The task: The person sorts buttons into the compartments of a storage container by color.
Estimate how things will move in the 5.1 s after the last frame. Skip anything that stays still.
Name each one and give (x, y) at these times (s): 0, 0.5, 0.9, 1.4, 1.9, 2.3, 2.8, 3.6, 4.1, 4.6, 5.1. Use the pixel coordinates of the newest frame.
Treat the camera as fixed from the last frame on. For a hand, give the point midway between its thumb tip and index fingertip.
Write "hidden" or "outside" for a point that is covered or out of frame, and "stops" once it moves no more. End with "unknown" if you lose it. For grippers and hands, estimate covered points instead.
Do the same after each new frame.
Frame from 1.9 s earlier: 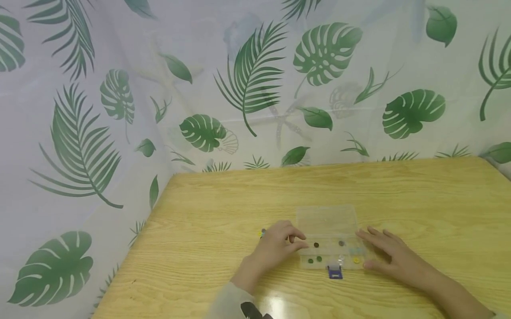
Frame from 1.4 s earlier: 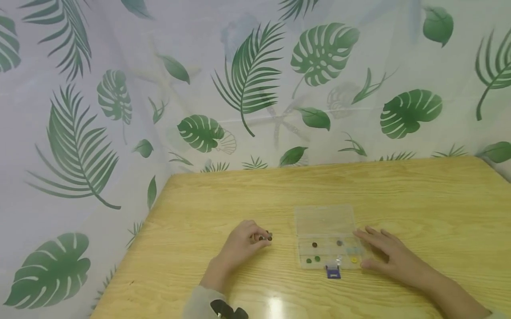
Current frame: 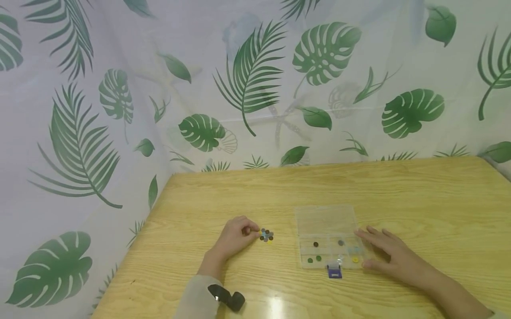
yellow button: (259, 233) (260, 233) (260, 234) (260, 234) (273, 231) (290, 232) (312, 234) (350, 243) (356, 252) (352, 257) (352, 257)
left hand: (267, 226) (267, 227) (266, 228) (267, 228) (279, 226) (294, 226) (314, 228) (347, 235) (355, 242) (348, 240) (324, 235)

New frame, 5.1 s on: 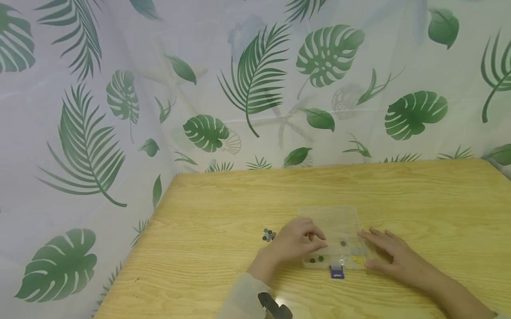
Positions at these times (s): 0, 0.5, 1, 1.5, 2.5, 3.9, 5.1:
black button: (264, 237) (264, 237) (264, 237) (264, 238) (265, 238) (283, 234) (307, 248)
left hand: (327, 236) (300, 230) (275, 222) (272, 228) (273, 233) (289, 231) (317, 232)

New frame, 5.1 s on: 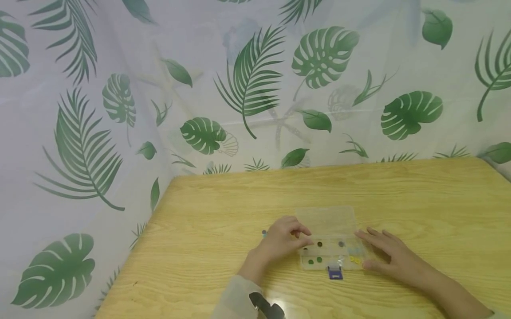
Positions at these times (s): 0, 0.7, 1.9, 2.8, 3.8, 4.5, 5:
gray button: (264, 232) hidden (264, 232) (265, 230) (285, 241) stops
left hand: (314, 233) (287, 222) (272, 225) (273, 226) (274, 220) (291, 233) (292, 235)

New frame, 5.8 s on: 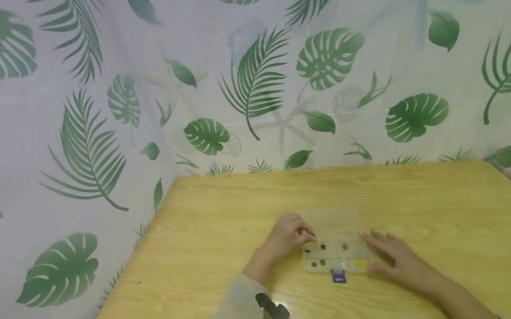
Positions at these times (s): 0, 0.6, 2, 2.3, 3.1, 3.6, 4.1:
gray button: (315, 237) (345, 246) stops
yellow button: (275, 247) (275, 247) (275, 247) (275, 247) (275, 246) (276, 246) (291, 244)
left hand: (317, 231) (344, 237) (285, 229) (280, 233) (282, 240) (282, 240) (295, 238)

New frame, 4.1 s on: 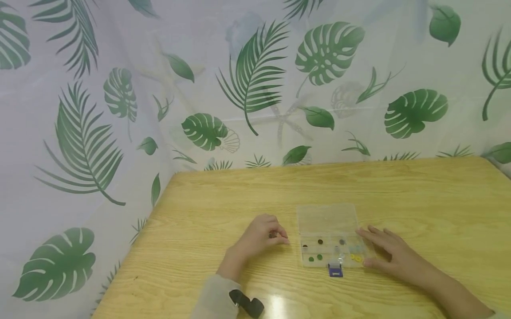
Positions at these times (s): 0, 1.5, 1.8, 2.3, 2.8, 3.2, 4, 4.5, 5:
yellow button: (288, 240) (359, 255) stops
gray button: (267, 238) (267, 238) (267, 238) (267, 238) (267, 238) (267, 238) (267, 237) (268, 236) (276, 229)
left hand: (293, 234) (357, 247) (351, 246) (320, 240) (286, 227) (275, 229) (276, 233) (277, 231) (283, 225)

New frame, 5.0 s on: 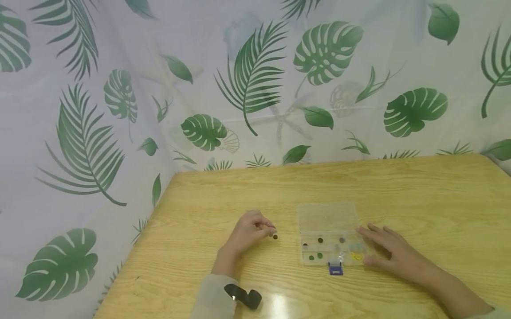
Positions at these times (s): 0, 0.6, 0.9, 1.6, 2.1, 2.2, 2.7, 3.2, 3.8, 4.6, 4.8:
gray button: (275, 229) (313, 234) (331, 234) (335, 242) stops
light blue button: (266, 235) (266, 235) (266, 235) (266, 235) (266, 235) (266, 235) (266, 235) (268, 234) (268, 234) (271, 228) (276, 227)
left hand: (282, 225) (315, 229) (331, 230) (335, 229) (302, 225) (295, 223) (273, 220) (276, 228) (276, 230) (278, 223) (282, 222)

